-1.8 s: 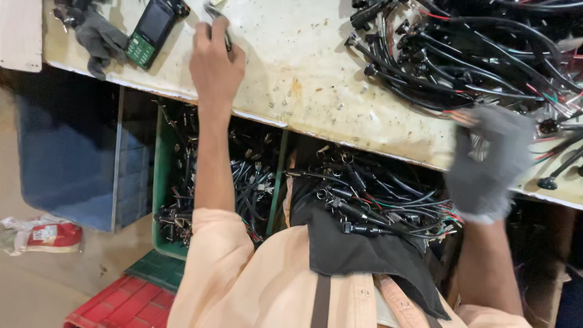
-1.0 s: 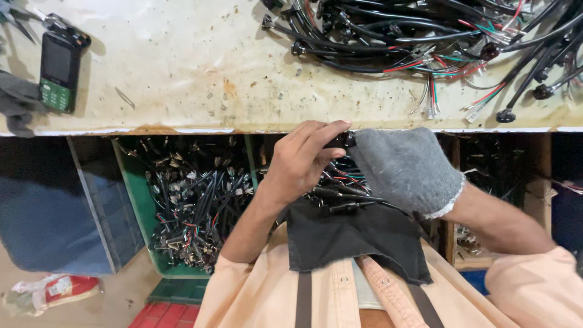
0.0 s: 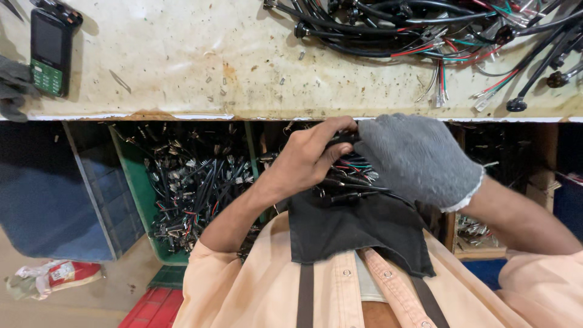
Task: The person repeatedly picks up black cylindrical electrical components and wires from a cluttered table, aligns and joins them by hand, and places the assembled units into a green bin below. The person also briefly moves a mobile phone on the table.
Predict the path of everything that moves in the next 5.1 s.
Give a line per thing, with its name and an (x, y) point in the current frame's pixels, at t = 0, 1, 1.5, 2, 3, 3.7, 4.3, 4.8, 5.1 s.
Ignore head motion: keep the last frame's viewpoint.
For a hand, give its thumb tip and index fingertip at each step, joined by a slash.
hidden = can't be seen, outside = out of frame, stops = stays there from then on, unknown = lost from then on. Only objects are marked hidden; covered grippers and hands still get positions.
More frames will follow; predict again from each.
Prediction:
black cylindrical switch housing: (343, 139) (399, 176) hidden hidden hidden hidden hidden hidden hidden
black cylindrical switch housing: hidden hidden hidden hidden (263, 15) (358, 136) (383, 134) (384, 132) (387, 147)
black cable with coloured wires: (359, 138) (419, 174) hidden hidden hidden hidden hidden hidden hidden
black cable with coloured wires: hidden hidden hidden hidden outside (441, 115) (556, 132) (517, 131) (507, 141)
left hand: (352, 150)/(353, 126) (413, 190)/(418, 164) (359, 143)/(363, 134) outside (284, 18)/outside (375, 133)/(373, 128) (393, 143)/(394, 119) (392, 142)/(394, 119) (394, 155)/(397, 131)
right hand: (368, 156)/(368, 137) (412, 190)/(416, 183) (340, 57)/(339, 26) (334, 45)/(333, 15) (576, 40)/outside (445, 121)/(441, 112) (423, 151)/(413, 126) (405, 146)/(406, 133) (415, 153)/(414, 142)

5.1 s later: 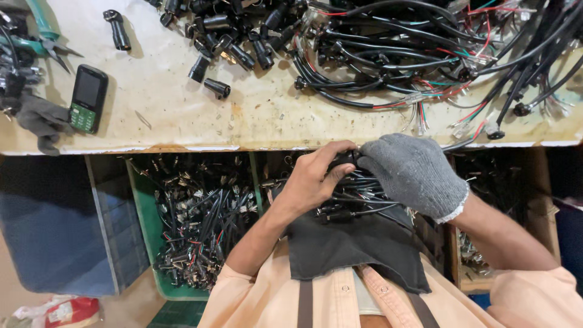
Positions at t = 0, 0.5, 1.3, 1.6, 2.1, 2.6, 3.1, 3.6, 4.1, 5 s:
black cylindrical switch housing: (217, 87) (217, 87) (217, 87) (210, 83) (295, 136) (350, 152) hidden hidden hidden hidden
black cylindrical switch housing: (199, 69) (199, 69) (199, 69) (199, 69) (199, 69) (199, 69) (197, 78) (196, 86) (332, 160) hidden
black cable with coloured wires: hidden hidden hidden (411, 65) (369, 203) (362, 151) (370, 142) (380, 134) (417, 177) (376, 213)
left hand: (351, 168)/(351, 144) (354, 167)/(353, 144) (354, 220)/(344, 210) (223, 89)/(232, 69) (289, 136)/(300, 116) (346, 172)/(354, 107) (201, 50)/(162, 19) (212, 93)/(191, 81) (341, 166)/(341, 141) (346, 220)/(338, 206)
right hand: (370, 164)/(369, 155) (370, 165)/(368, 154) (317, 97)/(310, 82) (407, 71)/(394, 57) (362, 152)/(356, 148) (354, 162)/(359, 135) (528, 68)/(540, 42) (393, 140)/(386, 126) (359, 160)/(361, 157) (321, 118)/(326, 100)

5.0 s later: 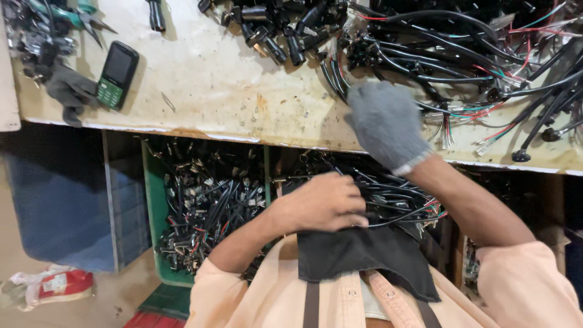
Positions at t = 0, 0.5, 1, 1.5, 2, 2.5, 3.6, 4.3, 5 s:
black cylindrical switch housing: (157, 15) (152, 12) (210, 64) (329, 160) (348, 158) (357, 165) (354, 160) hidden hidden
black cable with coloured wires: hidden (418, 89) (386, 93) (391, 131) (376, 172) (413, 216) (378, 158) (383, 204) hidden
black cable with coloured wires: hidden hidden hidden hidden hidden (363, 114) (363, 114) (363, 114) (349, 105)
left hand: (360, 224)/(353, 209) (181, 12)/outside (230, 66)/(208, 52) (343, 170)/(339, 145) (357, 162)/(348, 141) (362, 169)/(357, 147) (356, 169)/(355, 147) (365, 223)/(372, 204) (295, 110)/(308, 96)
right hand: (348, 119)/(355, 101) (401, 101)/(401, 98) (359, 150)/(350, 131) (381, 142)/(379, 130) (361, 172)/(364, 162) (376, 175)/(375, 176) (373, 166)/(378, 164) (388, 209)/(387, 197) (343, 129)/(346, 116)

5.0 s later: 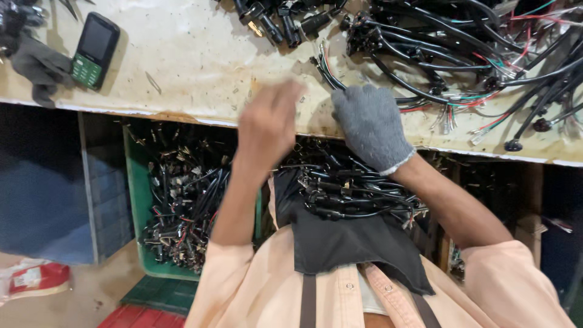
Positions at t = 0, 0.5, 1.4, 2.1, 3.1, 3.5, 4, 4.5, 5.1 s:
black cylindrical switch housing: hidden (272, 18) (321, 135) (352, 181) hidden hidden hidden hidden hidden
black cylindrical switch housing: hidden hidden (262, 54) (262, 54) (238, 49) (310, 134) (331, 156) (340, 147) (348, 156)
black cable with coloured wires: (346, 91) (374, 55) (365, 126) (422, 202) hidden hidden hidden hidden hidden
black cable with coloured wires: hidden (363, 97) (363, 97) (363, 97) (369, 113) (411, 82) (514, 105) (376, 148) (365, 153)
left hand: (291, 95)/(305, 80) (283, 32)/(272, 4) (330, 144)/(330, 119) (359, 190)/(363, 161) (254, 62)/(248, 42) (311, 139)/(321, 129) (330, 160)/(335, 158) (349, 157)/(351, 132) (355, 165)/(353, 142)
right hand: (339, 115)/(343, 102) (384, 74)/(385, 72) (369, 128)/(371, 123) (369, 176)/(370, 184) (404, 117)/(409, 99) (428, 139)/(428, 115) (489, 150)/(526, 122) (380, 164)/(376, 151) (367, 172)/(375, 172)

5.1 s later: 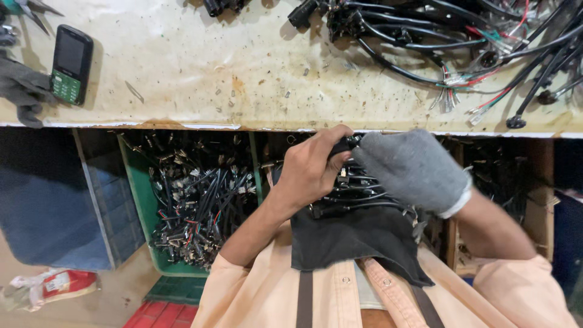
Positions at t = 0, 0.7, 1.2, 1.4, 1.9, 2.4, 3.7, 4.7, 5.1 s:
black cylindrical switch housing: (342, 146) (343, 159) hidden hidden hidden hidden hidden hidden hidden
black cylindrical switch housing: (302, 13) (302, 13) (302, 13) (302, 13) (302, 13) (291, 72) (343, 151) hidden hidden
black cable with coloured wires: (359, 141) (363, 155) hidden hidden hidden hidden hidden hidden hidden
black cable with coloured wires: hidden hidden (397, 68) (397, 68) (367, 56) (346, 60) (457, 172) (373, 210) hidden
black cable with coloured wires: hidden hidden hidden hidden (359, 97) (338, 110) (338, 110) (389, 92) (470, 149)
left hand: (351, 154)/(347, 131) (355, 170)/(351, 137) (349, 203)/(357, 180) (355, 224)/(346, 204) (292, 55)/(282, 28) (295, 87)/(286, 63) (355, 162)/(352, 134) (352, 231)/(345, 215) (297, 9)/(278, 8)
right hand: (364, 160)/(372, 159) (366, 169)/(360, 155) (360, 197)/(355, 183) (367, 124)/(377, 111) (373, 78)/(381, 75) (343, 62)/(348, 55) (369, 159)/(367, 152) (332, 141)/(327, 129) (451, 131)/(453, 122)

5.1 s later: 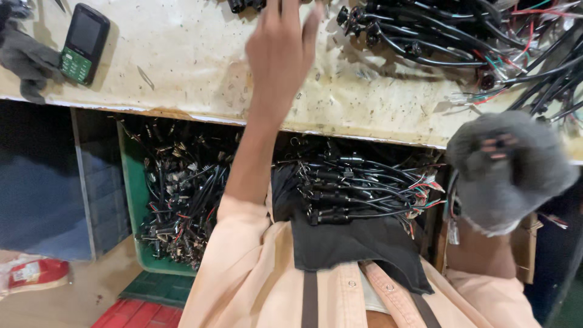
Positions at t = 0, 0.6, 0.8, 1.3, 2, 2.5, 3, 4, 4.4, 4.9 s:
black cylindrical switch housing: hidden (303, 60) (346, 144) (357, 170) hidden hidden hidden hidden hidden hidden
black cable with coloured wires: (474, 164) (407, 149) (383, 154) (373, 173) hidden hidden hidden hidden hidden hidden
bundle of assembled switch cables: (360, 189) (360, 189) (360, 189) (360, 189) (360, 189) (392, 185) (382, 187) (421, 196) (407, 186) (430, 226)
left hand: (318, 16)/(299, 13) (301, 71)/(315, 53) (359, 155)/(362, 129) (364, 181)/(369, 153) (353, 227)/(351, 206) (366, 221)/(386, 185) (360, 202)/(380, 173) (363, 180)/(393, 132) (354, 175)/(387, 133) (362, 213)/(402, 173)
right hand: (459, 145)/(462, 136) (403, 142)/(401, 131) (381, 151)/(379, 146) (370, 184)/(380, 181) (390, 108)/(403, 79) (400, 103)/(415, 72) (370, 146)/(372, 129) (374, 214)/(396, 203) (347, 182)/(352, 181) (331, 203)/(338, 188)

